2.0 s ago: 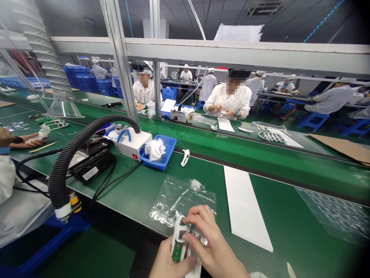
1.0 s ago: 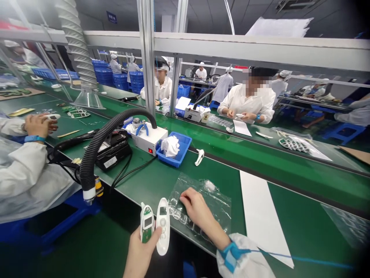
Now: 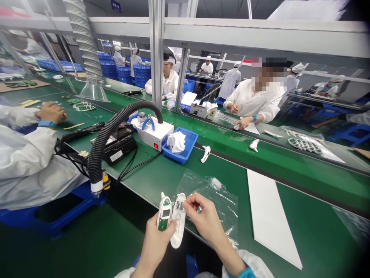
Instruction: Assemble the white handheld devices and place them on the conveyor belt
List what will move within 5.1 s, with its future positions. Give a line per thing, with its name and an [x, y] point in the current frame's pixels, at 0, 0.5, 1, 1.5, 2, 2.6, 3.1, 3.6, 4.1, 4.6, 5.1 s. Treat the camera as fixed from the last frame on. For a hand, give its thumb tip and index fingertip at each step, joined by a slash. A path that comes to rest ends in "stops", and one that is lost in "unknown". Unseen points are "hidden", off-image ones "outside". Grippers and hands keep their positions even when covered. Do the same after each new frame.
white device body with green circuit board: [165, 214] [168, 215] [168, 216] [124, 225] [99, 216] [87, 230] [114, 240] [118, 239] [158, 231] [217, 259] [240, 250]
white oval front cover: [178, 220] [182, 223] [183, 224] [149, 214] [110, 210] [100, 220] [137, 238] [150, 235] [162, 231] [223, 264] [244, 252]
small clear display lens: [180, 205] [184, 207] [185, 206] [148, 201] [105, 201] [96, 211] [136, 221] [150, 216] [164, 210] hidden hidden
left hand: [176, 219]/[173, 221] [180, 221]/[178, 222] [181, 221]/[178, 224] [118, 217]/[134, 214] [90, 206]/[106, 211] [78, 220]/[97, 221] [106, 228]/[126, 227] [118, 226]/[127, 221] [168, 225]/[164, 214] unknown
right hand: [185, 203]/[187, 210] [189, 203]/[190, 210] [186, 208]/[192, 210] [142, 209]/[140, 214] [110, 196]/[107, 213] [103, 203]/[98, 221] [145, 219]/[128, 237] unknown

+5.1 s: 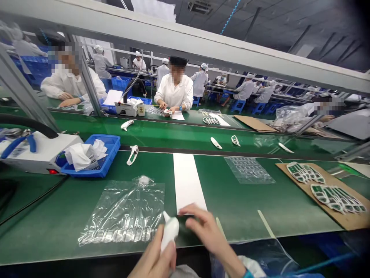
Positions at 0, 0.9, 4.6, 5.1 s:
white device body with green circuit board: [145, 246] [175, 210] [134, 132] [134, 132]
white oval front cover: [152, 243] [175, 209] [142, 132] [142, 132]
white device body with green circuit board: [235, 141] [235, 141] [151, 143] [122, 227]
white oval front cover: [216, 143] [216, 143] [157, 143] [154, 205]
right hand: [185, 221]/[179, 216] [192, 203]/[193, 209] [156, 149]/[158, 148] [148, 196]/[146, 197]

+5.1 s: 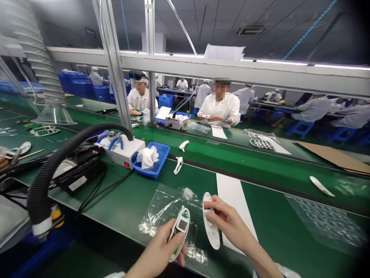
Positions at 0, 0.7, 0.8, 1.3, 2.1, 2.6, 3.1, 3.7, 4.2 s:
white device body with green circuit board: [180, 230] [168, 240] [167, 241] [152, 246] [145, 239] [145, 244] [114, 244] [118, 252] [100, 261]
white oval front cover: [211, 222] [182, 250] [178, 262] [168, 243] [157, 252] [161, 251] [131, 238] [135, 249] [118, 254]
clear plastic lens sheet: [175, 219] [175, 219] [175, 219] [175, 219] [175, 219] [175, 219] [175, 219] [175, 227] [174, 216]
left hand: [186, 232]/[188, 237] [185, 253]/[177, 249] [184, 258]/[176, 252] [167, 257]/[159, 260] [164, 244]/[154, 251] [162, 259]/[155, 258] [134, 244]/[126, 256] [136, 256]/[125, 267] [120, 264]/outside
right hand: [205, 210]/[200, 210] [185, 234]/[184, 229] [179, 234]/[175, 232] [156, 265]/outside [153, 230]/[150, 232] [175, 210]/[176, 216] [194, 229]/[189, 224] outside outside

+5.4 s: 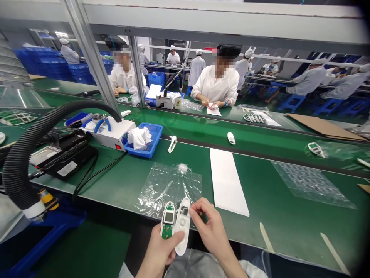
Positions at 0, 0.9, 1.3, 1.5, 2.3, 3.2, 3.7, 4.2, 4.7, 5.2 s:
white device body with green circuit board: [168, 222] [156, 227] [54, 257] [17, 272] [43, 261] [113, 236] [165, 238] [215, 227] [213, 196] [217, 205]
white oval front cover: [183, 226] [171, 227] [85, 229] [39, 247] [59, 245] [119, 234] [170, 239] [218, 228] [215, 197] [218, 205]
small clear display lens: [185, 210] [173, 210] [83, 218] [31, 239] [52, 237] [121, 214] hidden hidden hidden [218, 193]
left hand: [187, 229]/[175, 235] [176, 230]/[170, 234] [37, 251]/[70, 236] outside/[30, 253] [28, 253]/[60, 238] [120, 227]/[124, 215] unknown
right hand: [192, 207]/[193, 217] [171, 215]/[177, 210] [82, 214]/[83, 224] [41, 222]/[35, 250] [57, 226]/[54, 246] [112, 246]/[114, 227] [181, 242]/[173, 220] [225, 220]/[217, 210] [227, 193]/[226, 194] [231, 195]/[233, 202]

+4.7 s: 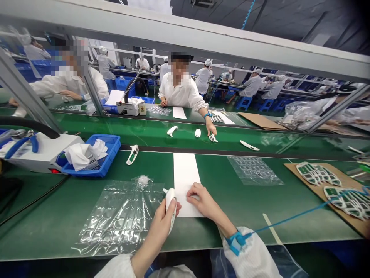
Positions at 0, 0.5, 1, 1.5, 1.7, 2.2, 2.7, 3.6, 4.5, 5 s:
white device body with green circuit board: [169, 208] [173, 219] [171, 223] [171, 224] [170, 224] [171, 225] [171, 225] [183, 136] [143, 129] [143, 129]
white oval front cover: [171, 208] [174, 218] [172, 222] [171, 223] [171, 223] [172, 224] [172, 224] [182, 135] [141, 128] [141, 128]
white device body with green circuit board: [132, 155] [132, 155] [132, 155] [132, 155] [132, 155] [132, 155] [132, 155] [133, 153] [121, 168] [93, 190]
white oval front cover: [249, 145] [249, 145] [249, 145] [249, 145] [249, 145] [249, 145] [249, 145] [249, 145] [249, 145] [187, 141]
small clear display lens: hidden [172, 205] [164, 213] [161, 214] [160, 214] [160, 215] [159, 215] hidden hidden hidden
left hand: [175, 198]/[179, 201] [164, 201]/[178, 214] [156, 208]/[172, 223] [155, 209]/[169, 216] [155, 209]/[170, 224] [150, 211]/[167, 227] [155, 210]/[167, 225] [137, 152]/[135, 149] [126, 167]/[124, 171] [102, 183]/[108, 184]
right hand: [188, 198]/[186, 200] [180, 205]/[183, 212] [168, 209]/[169, 215] [175, 206]/[180, 212] [170, 210]/[174, 216] [164, 209]/[165, 217] [160, 209]/[164, 215] [169, 136]/[170, 136] [143, 178]/[142, 179] [198, 143]/[201, 141]

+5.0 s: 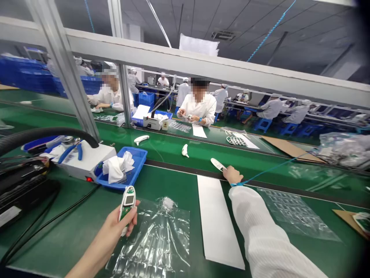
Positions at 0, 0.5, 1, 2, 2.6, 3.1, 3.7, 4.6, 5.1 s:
white device body with green circuit board: [127, 207] [134, 261] outside outside outside outside outside outside outside
white oval front cover: [220, 166] outside outside outside outside hidden hidden hidden hidden
left hand: [139, 203]/[139, 202] [153, 265]/[151, 261] outside outside outside outside outside outside outside
right hand: [224, 167]/[228, 165] [174, 237]/[169, 246] [174, 271]/outside outside outside outside outside outside outside

